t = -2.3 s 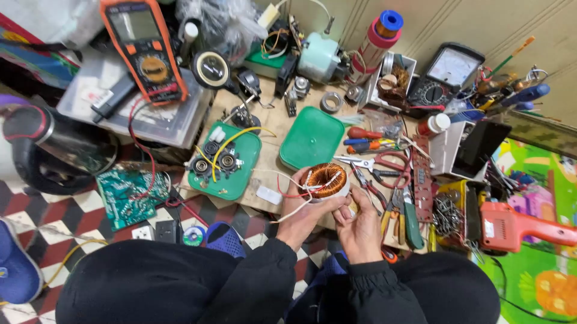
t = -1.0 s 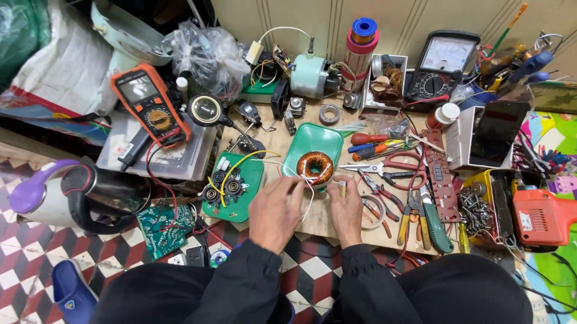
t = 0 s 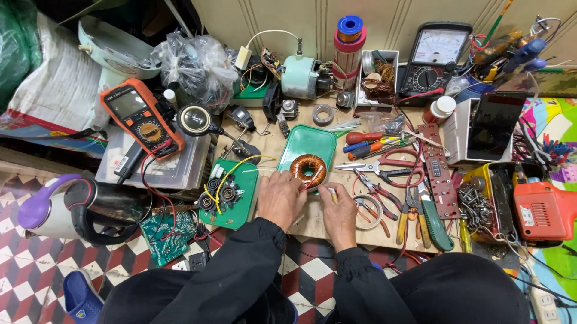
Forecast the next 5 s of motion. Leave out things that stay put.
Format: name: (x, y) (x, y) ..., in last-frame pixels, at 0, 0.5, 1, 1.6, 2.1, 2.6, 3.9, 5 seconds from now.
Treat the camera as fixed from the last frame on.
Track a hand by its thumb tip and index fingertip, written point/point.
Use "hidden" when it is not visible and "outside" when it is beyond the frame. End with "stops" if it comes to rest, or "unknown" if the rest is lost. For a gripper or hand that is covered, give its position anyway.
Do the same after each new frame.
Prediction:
small yellowish block with white end: (333, 193) (329, 199) (322, 201) (311, 210) (314, 213) (311, 212) (294, 167) (307, 159)
left hand: (303, 190)/(299, 189) (308, 193)/(306, 201) (317, 197)/(318, 192) (309, 220)/(301, 202) (314, 221)/(296, 218) (315, 225)/(302, 228) (295, 172)/(289, 166) (306, 158)/(301, 156)
right hand: (319, 191)/(321, 188) (321, 193)/(317, 193) (315, 196)/(313, 193) (317, 195)/(306, 194) (320, 198)/(310, 197) (317, 198)/(313, 190) stops

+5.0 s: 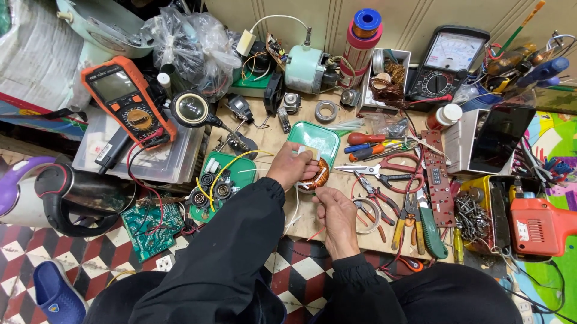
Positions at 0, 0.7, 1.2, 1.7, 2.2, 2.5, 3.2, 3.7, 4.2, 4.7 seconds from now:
small yellowish block with white end: (308, 152) (311, 148) (310, 151) (312, 154) (310, 152) (303, 158) (315, 212) (325, 216) (350, 213) hidden
left hand: (309, 151)/(303, 149) (312, 148)/(306, 145) (310, 151)/(305, 147) (310, 153)/(307, 150) (308, 152)/(304, 149) (301, 158)/(298, 155) (317, 215)/(314, 209) (331, 219)/(325, 212) (302, 204)/(296, 189) (329, 191)/(303, 147)
right hand: (321, 194)/(317, 189) (322, 193)/(320, 189) (316, 191)/(315, 191) (322, 190)/(319, 188) (324, 187)/(321, 186) (325, 188)/(321, 188) (328, 203)/(319, 201) (338, 205)/(326, 206) (361, 201)/(353, 204) (349, 221)/(343, 215)

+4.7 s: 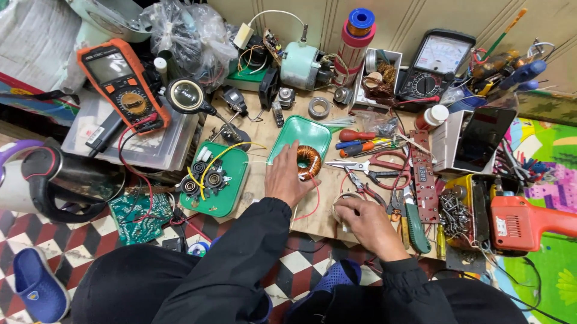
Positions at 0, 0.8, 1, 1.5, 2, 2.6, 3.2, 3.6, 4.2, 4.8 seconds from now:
left hand: (319, 183)/(296, 141) (314, 186)/(300, 144) (314, 185)/(301, 144) (315, 187)/(302, 145) (310, 183)/(303, 168) (307, 181)/(305, 173) (305, 181)/(304, 174) (308, 178)/(306, 171) (316, 189)/(306, 174) (310, 171)/(301, 166)
right hand: (337, 210)/(333, 206) (343, 209)/(339, 209) (340, 215)/(337, 213) (345, 207)/(341, 207) (338, 204)/(335, 202) (340, 203)/(335, 201) (334, 212)/(332, 210) (326, 210)/(323, 208) (324, 206)/(322, 203) (335, 194)/(335, 183)

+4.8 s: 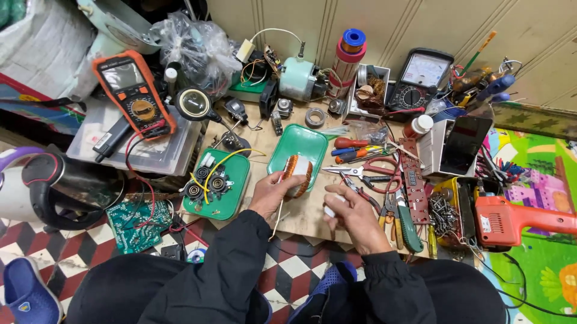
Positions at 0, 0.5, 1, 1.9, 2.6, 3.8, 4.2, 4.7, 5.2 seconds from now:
small yellowish block with white end: (331, 209) (323, 185) (314, 184) (297, 181) (301, 183) (304, 182) (294, 169) hidden hidden
left hand: (305, 178)/(295, 174) (307, 177)/(297, 175) (309, 177)/(288, 167) (308, 198)/(288, 170) (310, 203)/(292, 168) (313, 202)/(296, 168) (301, 193)/(291, 158) (301, 192)/(291, 155) (301, 191)/(290, 153)
right hand: (329, 199)/(329, 189) (327, 189)/(332, 177) (306, 186)/(312, 178) (318, 176)/(307, 174) (315, 169)/(319, 173) (319, 173)/(321, 173) (300, 172)/(302, 162) (301, 171)/(304, 168) (298, 170)/(302, 175)

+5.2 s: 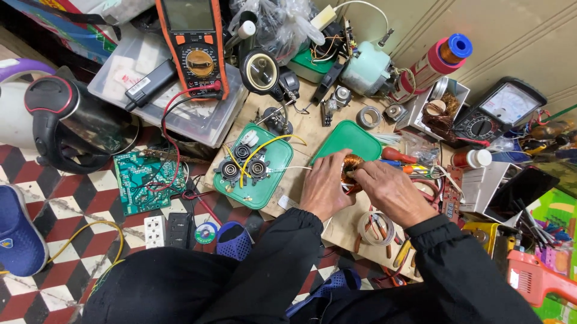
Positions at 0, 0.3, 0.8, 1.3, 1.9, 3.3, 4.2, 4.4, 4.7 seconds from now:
small yellowish block with white end: hidden hidden hidden (354, 176) (358, 176) (361, 169) (370, 157) (372, 153) (379, 137)
left hand: (349, 195)/(350, 150) (347, 193)/(348, 152) (347, 193)/(347, 154) (340, 192)/(349, 155) (351, 192)/(346, 151) (343, 186)/(338, 157) (336, 175)/(344, 164) (337, 179)/(343, 166) (335, 182)/(342, 171)
right hand: (360, 175)/(363, 182) (355, 178)/(359, 182) (350, 179)/(362, 184) (357, 181)/(363, 179) (358, 185)/(360, 175) (355, 183)/(354, 164) (363, 162)/(356, 162) (363, 159)/(360, 158) (368, 138)/(364, 135)

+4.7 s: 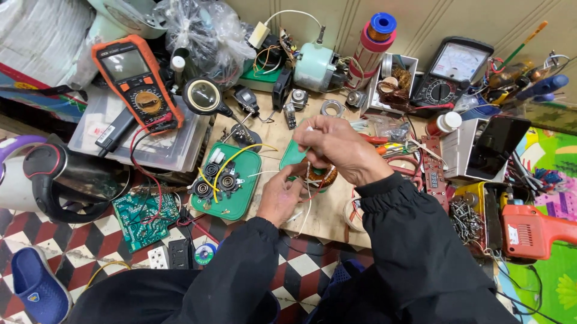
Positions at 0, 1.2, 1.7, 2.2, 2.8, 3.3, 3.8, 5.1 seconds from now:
small yellowish block with white end: (308, 134) (284, 125) (293, 133) (325, 128) (339, 124) (315, 137) (305, 139) (348, 129)
left hand: (300, 183)/(307, 171) (309, 193)/(300, 153) (309, 193)/(305, 168) (306, 186)/(316, 168) (293, 170)/(305, 158) (307, 175)/(307, 168) (308, 178)/(311, 167) (306, 181)/(316, 171)
right hand: (298, 138)/(296, 135) (283, 126)/(274, 130) (292, 135)/(286, 139) (321, 131)/(314, 131) (339, 126)/(327, 122) (313, 141)/(304, 140) (301, 142)/(293, 140) (343, 120)/(336, 112)

